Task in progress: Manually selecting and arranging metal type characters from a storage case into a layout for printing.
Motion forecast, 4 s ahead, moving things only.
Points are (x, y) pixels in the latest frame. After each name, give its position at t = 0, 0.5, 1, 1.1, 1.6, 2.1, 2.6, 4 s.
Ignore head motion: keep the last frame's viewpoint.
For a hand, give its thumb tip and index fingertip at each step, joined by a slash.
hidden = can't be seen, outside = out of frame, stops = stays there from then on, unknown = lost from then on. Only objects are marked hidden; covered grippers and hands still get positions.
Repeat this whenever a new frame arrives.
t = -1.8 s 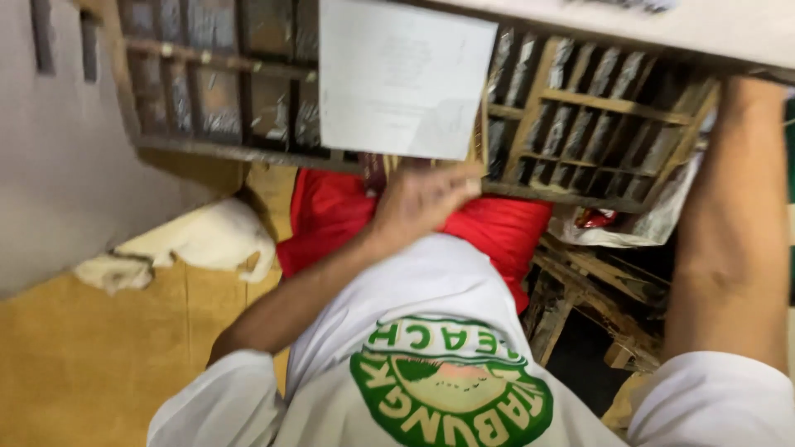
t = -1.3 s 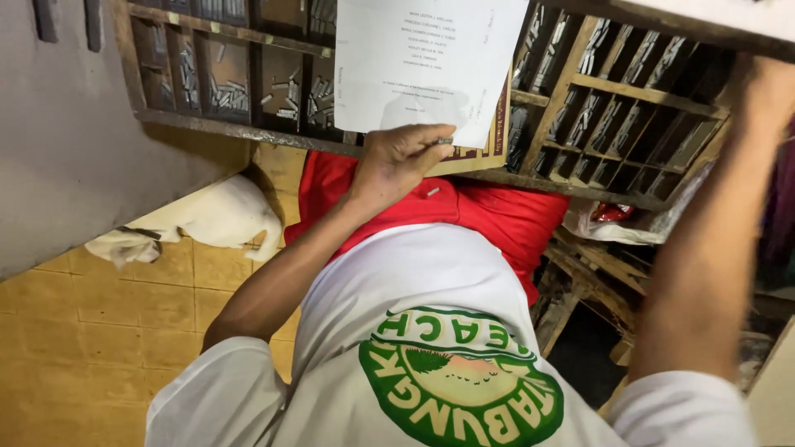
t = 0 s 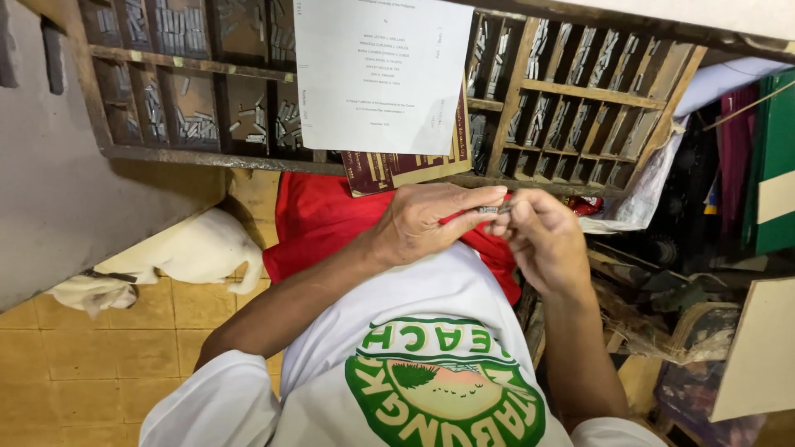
row of metal type pieces: (489, 210) (431, 169) (397, 179) (399, 181) (429, 202) (462, 212) (450, 204) (465, 207)
left hand: (483, 215)/(501, 184) (429, 178)/(435, 163) (397, 184)/(404, 169) (398, 187)/(408, 172) (425, 208)/(438, 182) (446, 217)/(462, 203) (448, 209)/(463, 178) (459, 211)/(472, 177)
right hand: (521, 210)/(510, 208) (450, 203)/(446, 197) (401, 206)/(394, 202) (406, 210)/(404, 208) (466, 209)/(466, 201) (473, 217)/(474, 202) (468, 207)/(468, 202) (478, 208)/(480, 197)

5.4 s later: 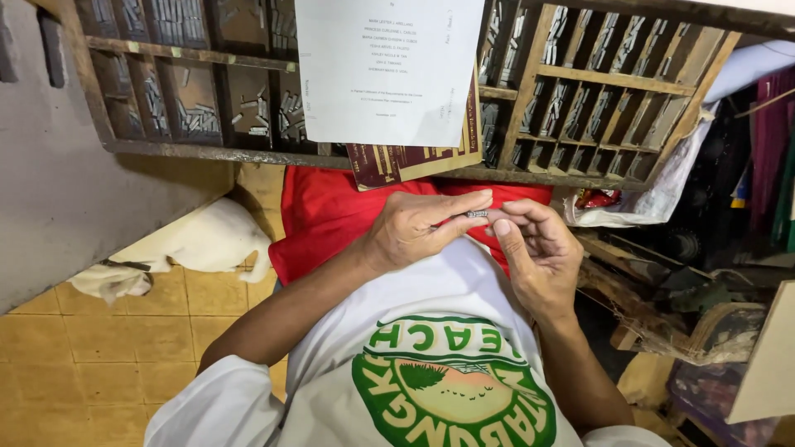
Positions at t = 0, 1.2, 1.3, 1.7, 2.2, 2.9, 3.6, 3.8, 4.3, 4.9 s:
row of metal type pieces: (478, 214) (428, 201) (424, 200) (437, 199) (452, 198) (469, 205) hidden hidden hidden hidden
left hand: (476, 221)/(487, 193) (447, 192)/(459, 183) (450, 194)/(460, 183) (450, 198)/(460, 182) (448, 201)/(465, 175) (461, 206)/(483, 184) (480, 196)/(502, 181) (456, 193)/(472, 172) (485, 251)/(495, 161) (373, 142)/(374, 105)
right hand: (500, 221)/(508, 199) (526, 121)/(537, 108) (528, 121)/(533, 113) (548, 122)/(551, 122) (488, 196)/(489, 185) (499, 207)/(513, 182) (477, 198)/(475, 197) (470, 194)/(465, 191) (473, 202)/(473, 190) unknown

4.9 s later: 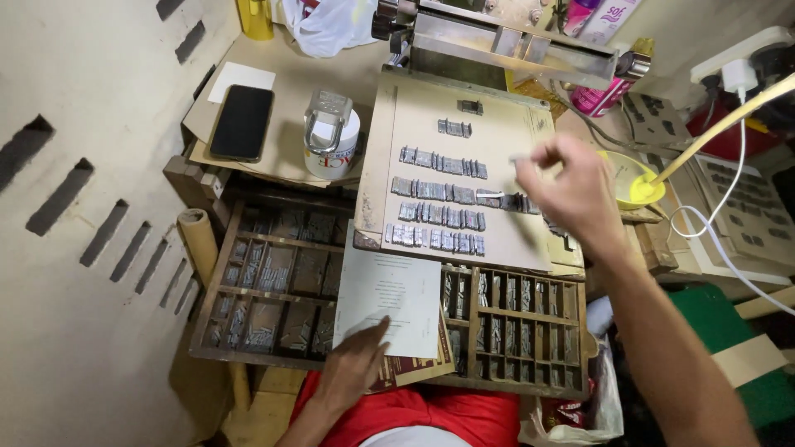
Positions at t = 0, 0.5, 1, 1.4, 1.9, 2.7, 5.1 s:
row of metal type pieces: (518, 160) (492, 129) (482, 133) (475, 133) (477, 134) (477, 134) hidden
left hand: (386, 341)/(388, 317) (347, 346)/(350, 321) (349, 345)/(349, 323) (350, 345)/(352, 322) (346, 347)/(342, 321) (354, 339)/(349, 314) (352, 344)/(351, 321)
right hand: (521, 164)/(535, 172) (492, 139)/(492, 128) (483, 135)/(470, 124) (475, 140)/(471, 133) (576, 158)/(565, 145) (513, 347)/(509, 340) (533, 223)/(531, 226)

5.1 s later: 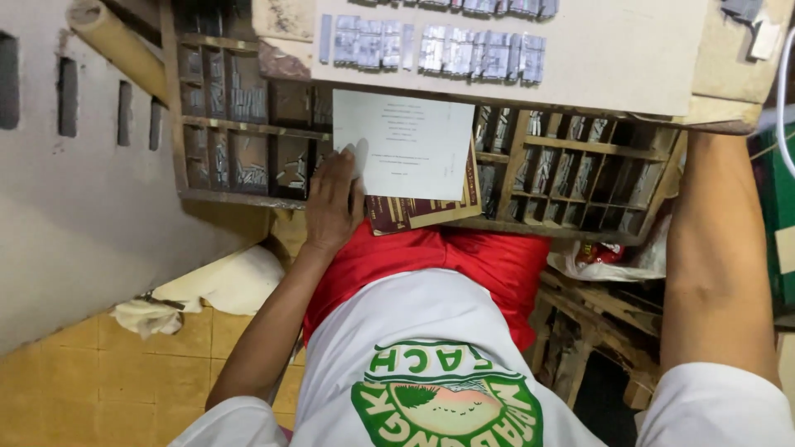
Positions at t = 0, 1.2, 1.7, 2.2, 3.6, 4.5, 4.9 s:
small bunch of metal type: hidden (516, 222) (512, 218) hidden (477, 221) (510, 246) (487, 233)
left hand: (360, 179)/(354, 153) (499, 228)/(513, 218) (496, 233)/(514, 223) (465, 226)/(477, 211) (474, 232)/(477, 210) (504, 242)/(517, 222) (486, 245)/(490, 222)
right hand: outside (531, 227)/(526, 215) (515, 225)/(511, 223) (571, 121)/(561, 129) (557, 189)/(563, 179) (518, 239)/(502, 231) (580, 133)/(581, 127)

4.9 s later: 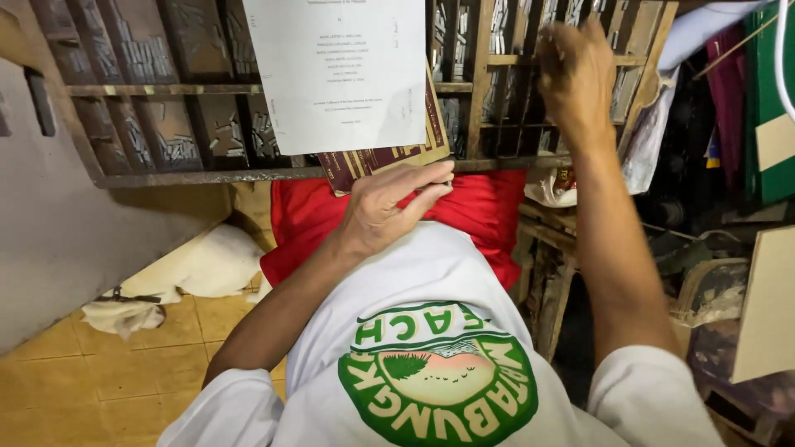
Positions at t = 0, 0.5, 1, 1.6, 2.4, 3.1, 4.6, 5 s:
small bunch of metal type: (448, 179) (446, 179) (438, 173) (435, 177) (441, 177) (442, 182) (442, 184) (456, 193)
left hand: (449, 192)/(449, 165) (447, 189)/(445, 164) (438, 186)/(433, 162) (436, 186)/(431, 161) (442, 187)/(437, 163) (444, 193)/(443, 168) (444, 193)/(445, 169) (454, 197)/(470, 178)
right hand: (545, 44)/(546, 36) (528, 21)/(529, 7) (566, 30)/(543, 11) (558, 28)/(541, 17) (535, 37)/outside (555, 25)/(534, 5) (521, 90)/(526, 82) (493, 178)/(497, 160)

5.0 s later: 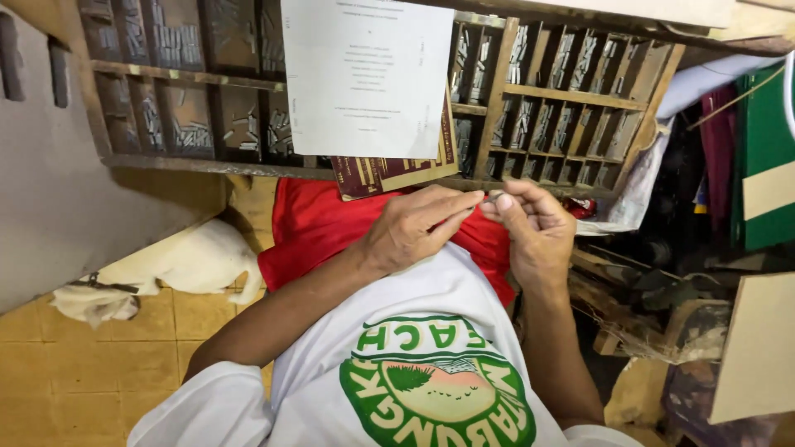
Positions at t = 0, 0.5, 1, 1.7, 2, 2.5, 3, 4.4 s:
left hand: (469, 212)/(487, 195) (463, 213)/(484, 200) (466, 210)/(481, 188) (462, 211)/(485, 191) (470, 214)/(492, 198) (474, 219)/(490, 207) (466, 217)/(478, 211) (470, 211)/(482, 195)
right hand: (503, 199)/(509, 182) (491, 200)/(492, 186) (500, 207)/(500, 201) (497, 204)/(496, 204) (489, 205)/(489, 205) (478, 213)/(492, 188) (649, 90)/(664, 88) (508, 211)/(511, 202)

